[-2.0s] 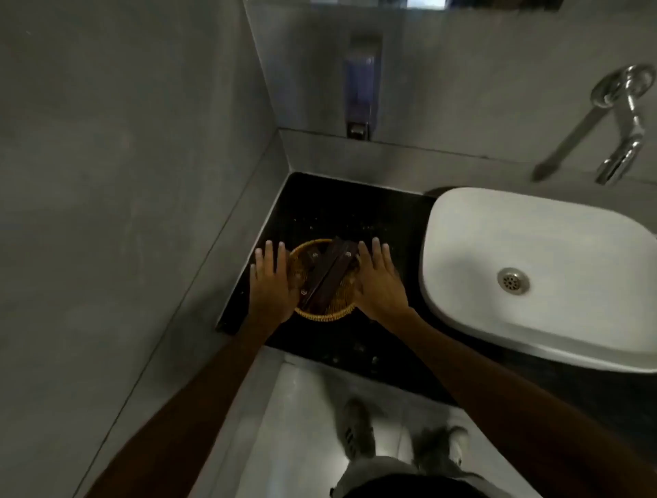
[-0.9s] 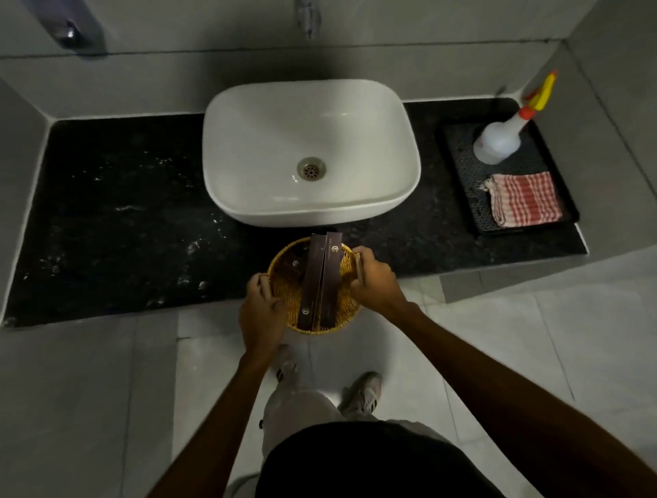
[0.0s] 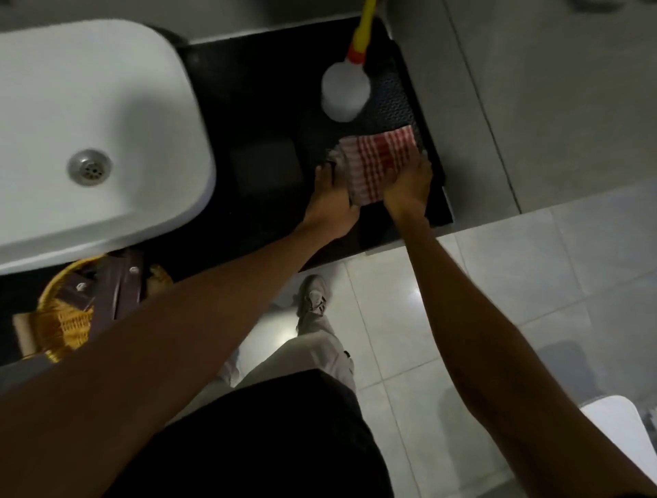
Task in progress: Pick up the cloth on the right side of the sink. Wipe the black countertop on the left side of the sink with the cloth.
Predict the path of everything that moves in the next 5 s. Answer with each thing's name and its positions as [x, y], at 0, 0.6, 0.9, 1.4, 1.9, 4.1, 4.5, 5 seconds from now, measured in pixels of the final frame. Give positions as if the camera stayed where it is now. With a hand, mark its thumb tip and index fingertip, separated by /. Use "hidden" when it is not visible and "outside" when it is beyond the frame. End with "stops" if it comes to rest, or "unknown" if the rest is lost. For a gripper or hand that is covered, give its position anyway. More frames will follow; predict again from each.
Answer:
red and white checked cloth: [377, 162] [354, 145] [172, 177] outside outside outside outside outside
left hand: [356, 199]/[342, 169] [315, 155]/[320, 147] [116, 206]/[114, 181] outside outside outside outside outside
right hand: [393, 170]/[418, 149] [363, 142]/[357, 135] [181, 192]/[166, 163] outside outside outside outside outside

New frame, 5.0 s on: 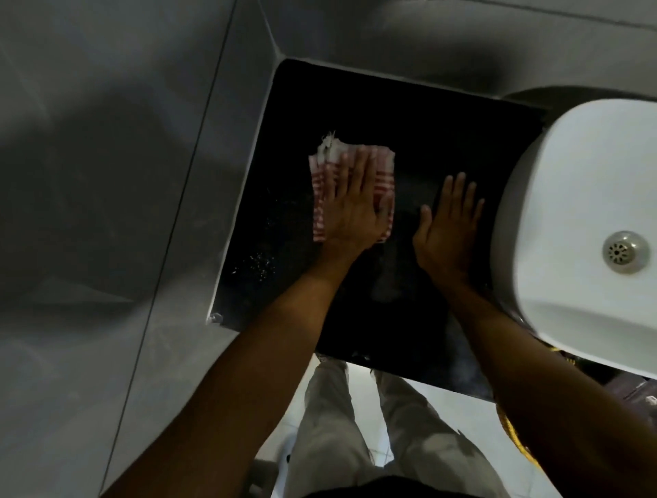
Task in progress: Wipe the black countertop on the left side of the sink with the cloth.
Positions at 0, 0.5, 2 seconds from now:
red and white checked cloth: [353, 192] [266, 258] [246, 292]
left hand: [380, 197]/[363, 161] [292, 244]/[252, 234] [268, 288]/[239, 265]

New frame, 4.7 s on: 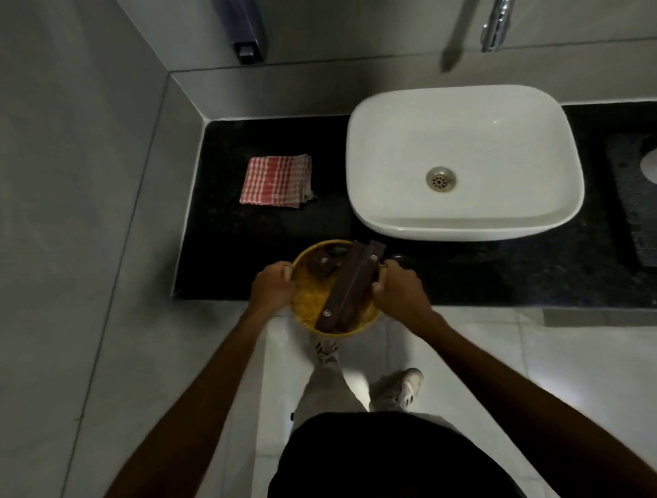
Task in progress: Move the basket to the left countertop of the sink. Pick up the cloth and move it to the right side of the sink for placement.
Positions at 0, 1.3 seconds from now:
round wicker basket with brown boxes: [337, 287] [280, 225]
red and white checked cloth: [277, 181] [344, 120]
left hand: [286, 280]/[291, 275] [335, 131]/[333, 127]
right hand: [368, 281]/[375, 274] [363, 111]/[371, 113]

